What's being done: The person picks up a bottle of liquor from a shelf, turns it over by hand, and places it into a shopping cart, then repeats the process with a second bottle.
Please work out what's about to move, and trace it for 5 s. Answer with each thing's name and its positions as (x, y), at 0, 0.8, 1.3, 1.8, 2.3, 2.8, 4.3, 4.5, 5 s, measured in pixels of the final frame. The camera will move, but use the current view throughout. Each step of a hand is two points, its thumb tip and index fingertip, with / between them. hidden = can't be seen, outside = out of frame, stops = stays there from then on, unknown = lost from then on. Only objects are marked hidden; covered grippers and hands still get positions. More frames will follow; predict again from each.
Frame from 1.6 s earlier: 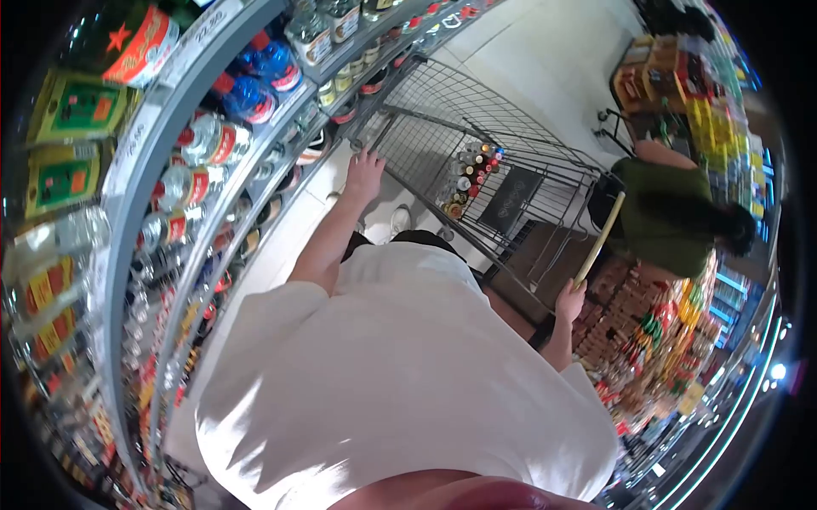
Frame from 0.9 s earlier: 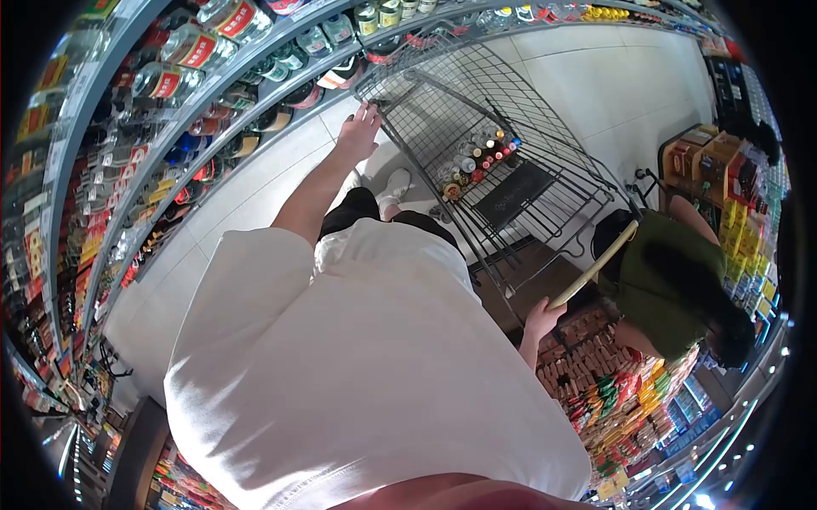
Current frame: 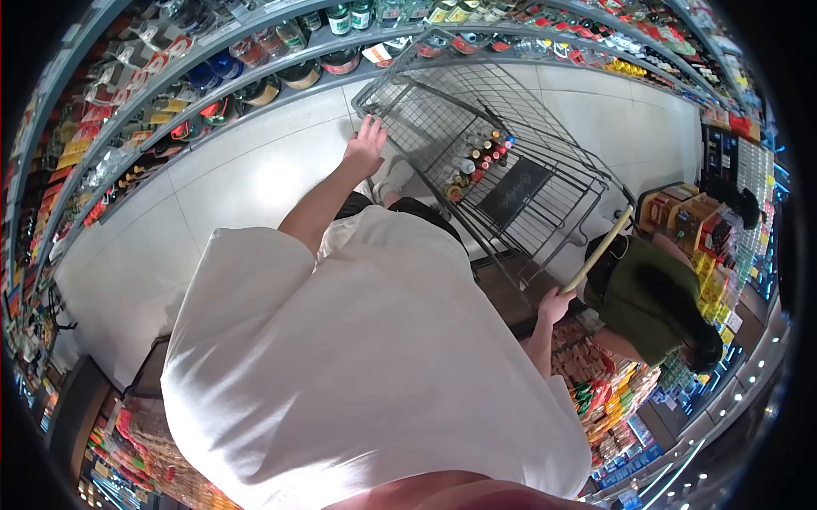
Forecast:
wire shopping cart: (485, 159) (478, 172) (474, 182) (462, 189) (466, 205) (444, 215) (383, 166) (366, 162) (286, 158)
left hand: (381, 160)/(383, 129) (367, 207)/(364, 175) (360, 232)/(359, 209) (363, 250)/(355, 241) (359, 277)/(351, 271) (340, 294)/(331, 287) (442, 158)/(431, 127) (440, 161)/(429, 130) (398, 149)/(374, 140)
right hand: (559, 287)/(573, 288) (579, 276)/(591, 275) (592, 266)/(600, 268) (606, 253)/(611, 255) (612, 250)/(616, 251) (602, 244)/(605, 248) (513, 161)/(500, 164) (533, 127)/(520, 131) (499, 75)/(491, 82)

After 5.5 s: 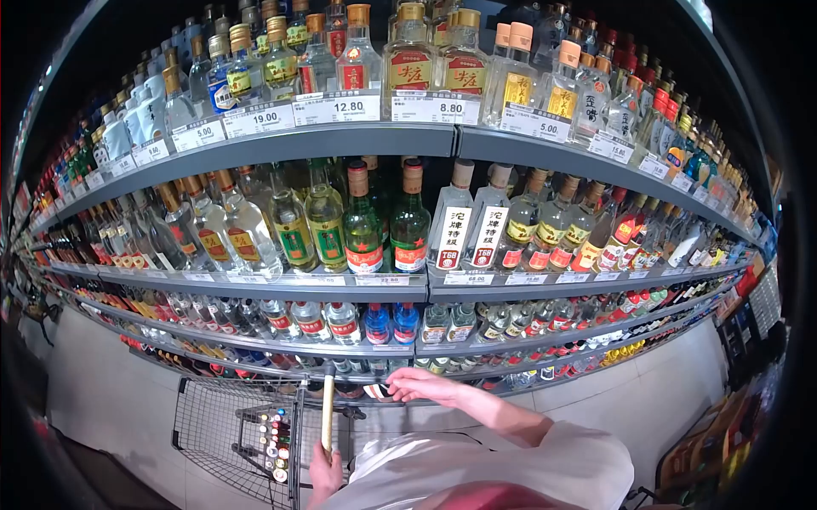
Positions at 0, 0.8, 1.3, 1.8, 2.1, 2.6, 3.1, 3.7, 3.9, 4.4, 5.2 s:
wire shopping cart: (258, 436) (251, 432) (254, 428) (252, 419) (250, 420) (254, 421) (252, 422) (249, 431) stops
small gold-capped liquor bottle with red and gold label: (410, 61) (410, 61) (410, 61) (410, 61) (410, 61) (410, 58) (413, 36) (430, 171) (417, 320) (467, 399) (543, 450)
left hand: (337, 454)/(318, 439) (334, 440)/(324, 434) (333, 440)/(322, 434) (331, 439)/(320, 430) (331, 439)/(319, 432) (332, 438)/(321, 431) (334, 440)/(323, 432) (318, 406)/(304, 386) (327, 383)/(371, 341) (447, 428)/(499, 392) (568, 470)/(575, 432)
right hand: (397, 382)/(388, 384) (422, 6)/outside (402, 6)/(420, 6) (463, 9)/(486, 9) (442, 6)/outside (393, 4)/outside outside (406, 28)/(431, 41) (399, 224)/(411, 210) (501, 338)/(486, 322) (601, 403)/(580, 373)

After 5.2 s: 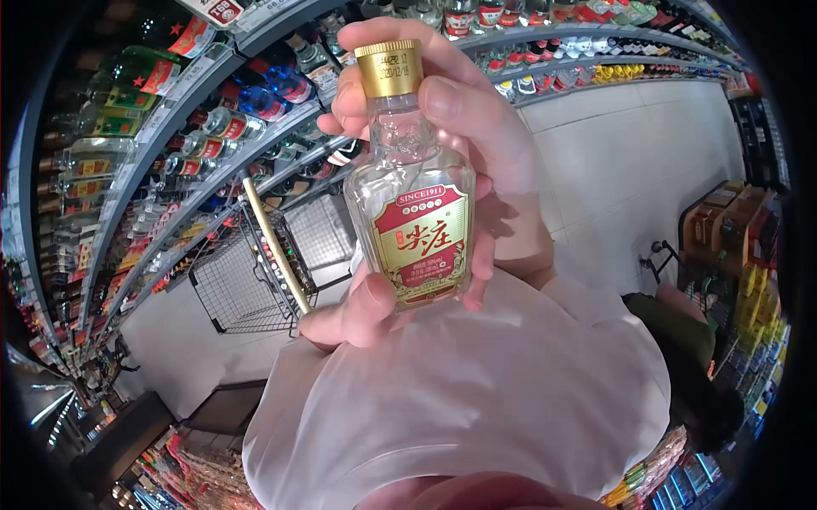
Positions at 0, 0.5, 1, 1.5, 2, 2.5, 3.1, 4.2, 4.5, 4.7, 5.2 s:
small gold-capped liquor bottle with red and gold label: (411, 207) (414, 202) (416, 207) (400, 198) (415, 192) (393, 204) (341, 206) (222, 275) stops
left hand: (358, 290)/(460, 166) (442, 293)/(446, 178) (458, 272)/(420, 178) (441, 224)/(345, 154) (451, 238)/(383, 152) (380, 312)/(461, 201) (261, 312)/(377, 215) (140, 314)/(187, 281) (142, 315)/(192, 292) (138, 324)/(197, 291) (139, 317)/(198, 291)
right hand: (430, 92)/(340, 39) (448, 122)/(335, 64) (485, 137)/(371, 114) (453, 157)/(384, 118) (476, 147)/(386, 115) (432, 84)/(354, 54) (285, 177)/(274, 44) (173, 322)/(147, 233) (183, 319)/(150, 239) (185, 322)/(151, 241) (170, 318)/(159, 225)

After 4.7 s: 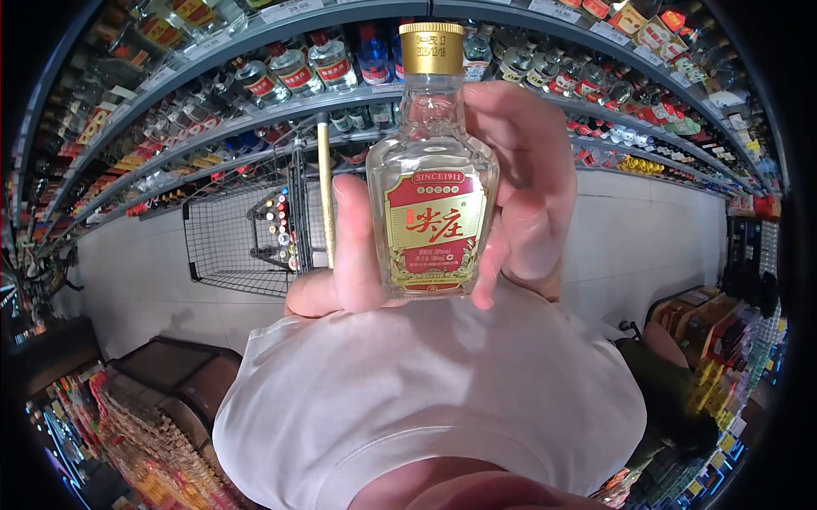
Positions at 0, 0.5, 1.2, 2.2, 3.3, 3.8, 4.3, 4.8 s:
small gold-capped liquor bottle with red and gold label: (431, 195) (448, 189) (421, 163) (382, 158) (354, 127) (343, 115) (324, 110) (329, 114)
left hand: (288, 177)/(495, 176) (286, 169)/(498, 176) (288, 142)/(466, 153) (269, 152)/(430, 134) (254, 119)/(405, 111) (250, 114)/(386, 92) (238, 115)/(369, 93) (241, 114)/(374, 97)
right hand: (509, 198)/(475, 86) (540, 180)/(483, 82) (485, 134)/(450, 72) (437, 126)/(403, 66) (409, 100)/(378, 54) (377, 85)/(362, 48) (372, 72)/(349, 45) (375, 85)/(352, 48)

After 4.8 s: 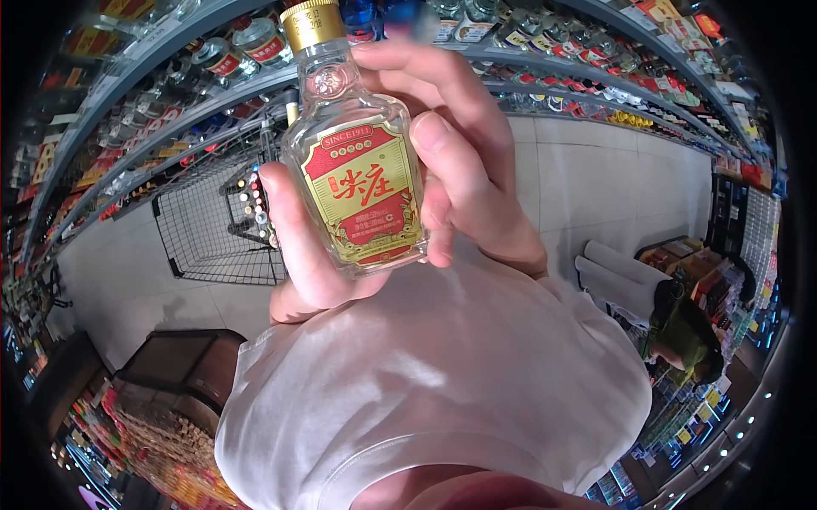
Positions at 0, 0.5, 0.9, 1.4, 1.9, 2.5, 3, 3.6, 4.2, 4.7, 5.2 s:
small gold-capped liquor bottle with red and gold label: (352, 163) (391, 177) (401, 197) (418, 222) (426, 243) (441, 260) (451, 254) (443, 247) (454, 247) (456, 236) (467, 231)
left hand: (212, 174)/(412, 128) (240, 183)/(438, 125) (258, 203)/(438, 138) (266, 235)/(460, 161) (279, 267)/(469, 182) (291, 279)/(479, 186) (306, 272)/(489, 181) (295, 264)/(483, 185) (320, 258)/(497, 191) (304, 256)/(489, 179) (353, 242)/(520, 191)
right hand: (423, 120)/(370, 44) (453, 144)/(407, 68) (453, 194)/(420, 86) (481, 196)/(435, 108) (503, 213)/(447, 121) (505, 254)/(463, 135) (517, 243)/(473, 144) (501, 234)/(470, 143) (502, 238)/(465, 131) (505, 214)/(480, 128) (502, 205)/(482, 120)

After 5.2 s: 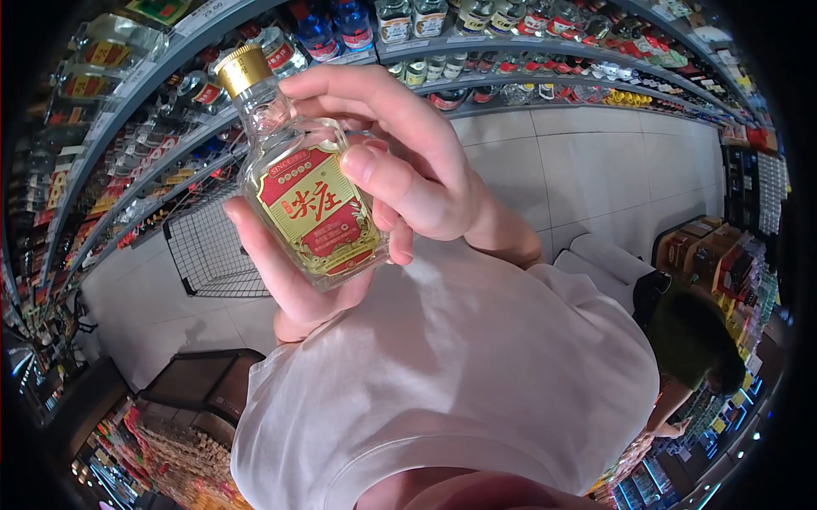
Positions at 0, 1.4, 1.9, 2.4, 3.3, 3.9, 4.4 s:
small gold-capped liquor bottle with red and gold label: (305, 185) (300, 162) (297, 167) (296, 170) (297, 167) (291, 163) (286, 158)
left hand: (214, 209)/(344, 132) (193, 199)/(322, 103) (196, 202)/(323, 107) (201, 202)/(316, 108) (214, 191)/(316, 98) (198, 200)/(312, 105) (193, 198)/(306, 102)
right hand: (349, 155)/(301, 82) (350, 144)/(297, 65) (335, 171)/(293, 65) (334, 165)/(290, 80) (339, 167)/(289, 78) (330, 171)/(280, 66) (316, 161)/(277, 74)

